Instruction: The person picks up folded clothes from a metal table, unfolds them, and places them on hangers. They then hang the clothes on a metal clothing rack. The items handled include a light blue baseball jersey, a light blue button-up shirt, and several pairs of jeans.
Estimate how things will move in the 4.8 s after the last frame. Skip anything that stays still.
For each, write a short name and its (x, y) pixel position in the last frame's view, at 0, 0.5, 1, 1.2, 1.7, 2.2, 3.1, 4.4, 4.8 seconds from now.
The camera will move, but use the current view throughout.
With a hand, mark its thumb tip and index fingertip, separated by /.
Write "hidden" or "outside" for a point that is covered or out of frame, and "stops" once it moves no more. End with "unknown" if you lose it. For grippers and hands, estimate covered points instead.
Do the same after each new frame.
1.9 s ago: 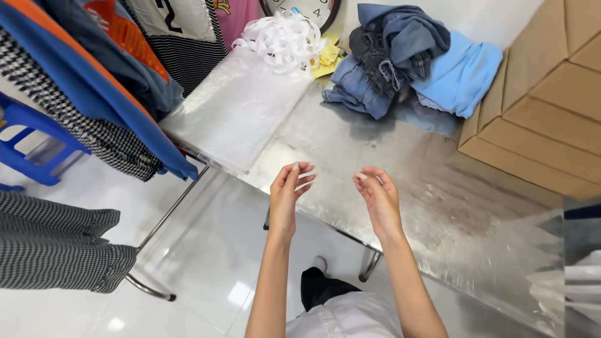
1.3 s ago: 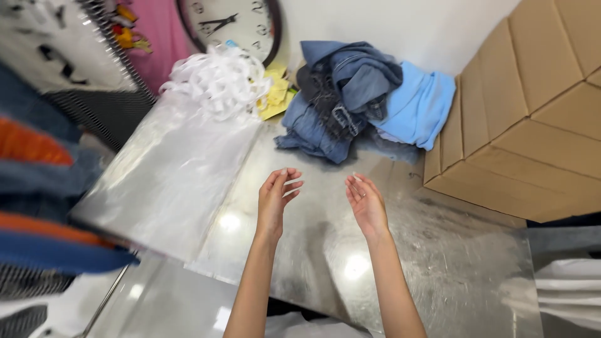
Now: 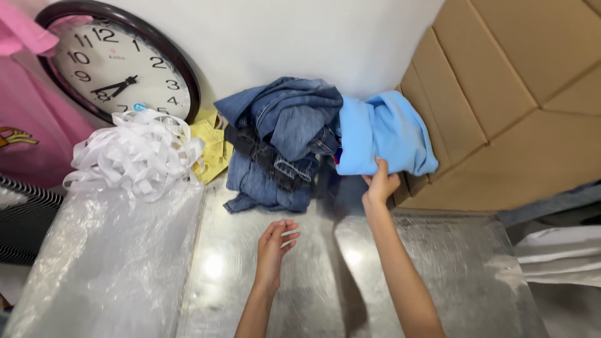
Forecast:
light blue baseball jersey: (385, 136) (399, 259) outside outside outside outside outside outside outside
left hand: (282, 222)/(292, 224) (305, 251)/(307, 243) outside/(357, 336) outside outside outside outside outside outside
right hand: (379, 159)/(380, 160) (415, 270)/(419, 270) outside/(414, 335) outside outside outside outside outside outside

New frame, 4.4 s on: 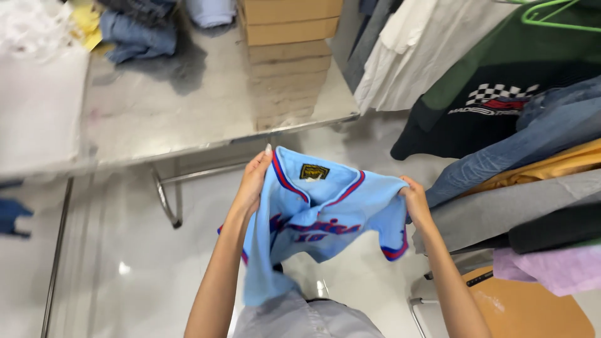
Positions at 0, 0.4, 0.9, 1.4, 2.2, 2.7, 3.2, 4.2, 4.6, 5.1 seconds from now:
light blue baseball jersey: (319, 214) (322, 168) (359, 135) (385, 105) (433, 50) (395, 94) (362, 132) (281, 158) (298, 152) (317, 155)
green plastic hanger: (565, 15) (565, 15) (565, 15) (565, 15) outside (523, 65) (419, 84) (376, 91) (314, 134) (337, 118)
left hand: (270, 151)/(280, 157) (313, 112)/(320, 116) (337, 103)/(329, 95) (404, 33)/(387, 39) outside (388, 49)/(379, 51) (365, 92)/(357, 91) (311, 142)/(307, 141) (287, 117)/(285, 116) (291, 127)/(284, 115)
right hand: (399, 195)/(396, 191) (371, 167)/(372, 164) (421, 145)/(439, 135) (510, 75)/(514, 76) (558, 11)/(570, 11) (471, 91)/(476, 92) (419, 124)/(416, 117) (380, 100)/(363, 118) (338, 116)/(340, 131) (372, 94)/(380, 121)

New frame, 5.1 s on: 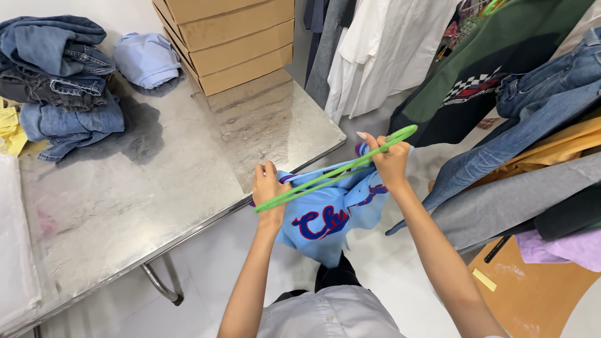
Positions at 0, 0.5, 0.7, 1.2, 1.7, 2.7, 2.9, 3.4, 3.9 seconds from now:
light blue baseball jersey: (324, 211) (309, 210) (295, 224) (297, 230) (300, 219) (299, 228) (308, 222) (312, 218) (314, 218)
green plastic hanger: (336, 171) (379, 193) (357, 164) (312, 166) (326, 165) (325, 183) (330, 175) (335, 174) (338, 174)
left hand: (284, 185)/(274, 176) (303, 170)/(299, 160) (307, 182)/(310, 176) (269, 152)/(263, 183) (273, 146)/(272, 176) (274, 151)/(268, 161) (263, 155)/(253, 165) (254, 161)/(234, 178) (259, 172)/(229, 178)
right hand: (363, 134)/(379, 159) (374, 141)/(365, 157) (368, 146)/(357, 155) (345, 161)/(343, 160) (365, 155)/(364, 173) (364, 171)/(366, 186) (370, 162)/(375, 176) (371, 155)/(380, 168) (372, 150)/(382, 165)

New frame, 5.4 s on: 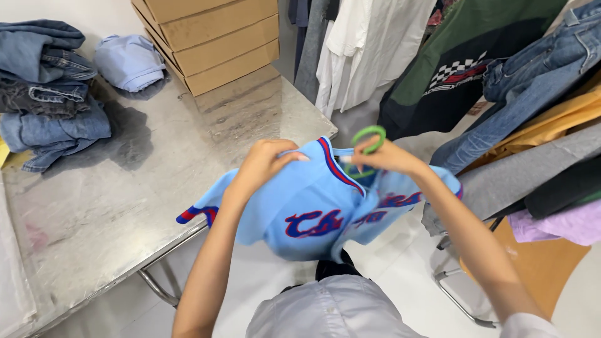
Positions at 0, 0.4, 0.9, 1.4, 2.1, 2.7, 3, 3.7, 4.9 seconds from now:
light blue baseball jersey: (319, 202) (323, 199) (309, 204) (304, 211) (316, 193) (389, 204) (442, 210) (478, 68) (522, 65)
green plastic hanger: (359, 158) (346, 147) (332, 139) (317, 147) (352, 138) (415, 115) (455, 101) outside outside
dark green and black sweatshirt: (460, 68) (460, 68) (460, 68) (460, 68) (460, 68) (460, 68) (460, 68) outside (513, 8)
left hand: (307, 158)/(302, 158) (302, 170)/(289, 162) (311, 171)/(300, 179) (292, 181)/(283, 178) (302, 163)/(292, 160) (360, 141)/(358, 134) (417, 140)/(415, 137) (469, 28)/(463, 26) (497, 38)/(508, 17)
right hand: (347, 160)/(355, 168) (347, 129)/(353, 142) (357, 156)/(364, 140) (361, 139)/(359, 148) (392, 146)/(399, 117) (425, 168)/(426, 151) (443, 146)/(448, 138) (514, 32)/(528, 35) (586, 30)/outside

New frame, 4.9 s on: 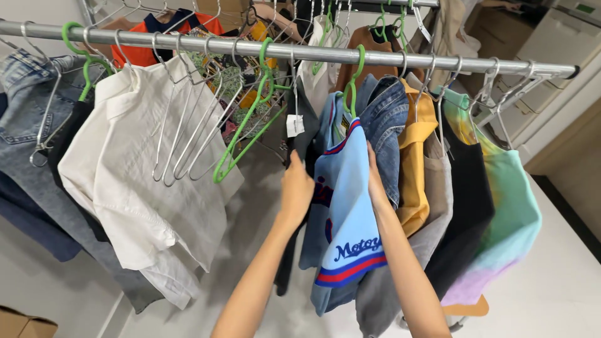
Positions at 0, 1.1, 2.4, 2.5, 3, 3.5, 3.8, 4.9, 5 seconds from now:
light blue baseball jersey: (343, 207) (351, 202) (349, 225) stops
green plastic hanger: (352, 92) (366, 86) hidden hidden hidden hidden hidden hidden hidden
dark green and black sweatshirt: (299, 174) (315, 173) (332, 266) stops
left hand: (301, 176)/(294, 154) (335, 173)/(331, 147) outside outside unknown
right hand: (359, 152)/(369, 142) (360, 157)/(368, 125) (192, 285)/(187, 282) (169, 332)/(162, 330) outside outside outside outside unknown

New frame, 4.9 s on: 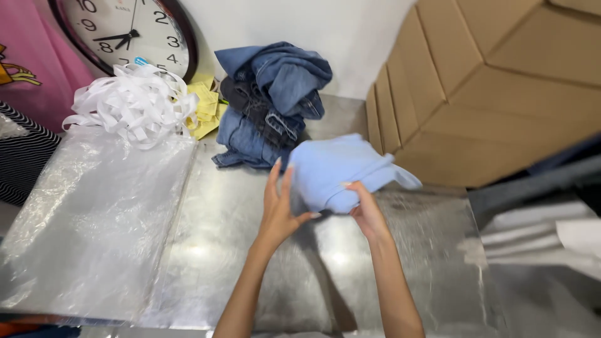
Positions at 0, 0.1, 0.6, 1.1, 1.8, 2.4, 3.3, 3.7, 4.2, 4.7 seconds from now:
pale blue button-up shirt: (340, 172) (316, 191) outside outside outside outside outside outside outside outside
left hand: (315, 215)/(292, 164) (301, 230)/(304, 188) (255, 270)/(271, 261) outside/(328, 287) outside/(462, 337) (396, 323)/(379, 302) outside outside outside outside
right hand: (346, 181)/(347, 181) (327, 195)/(324, 196) outside/(328, 297) outside/(402, 328) outside outside outside outside outside outside

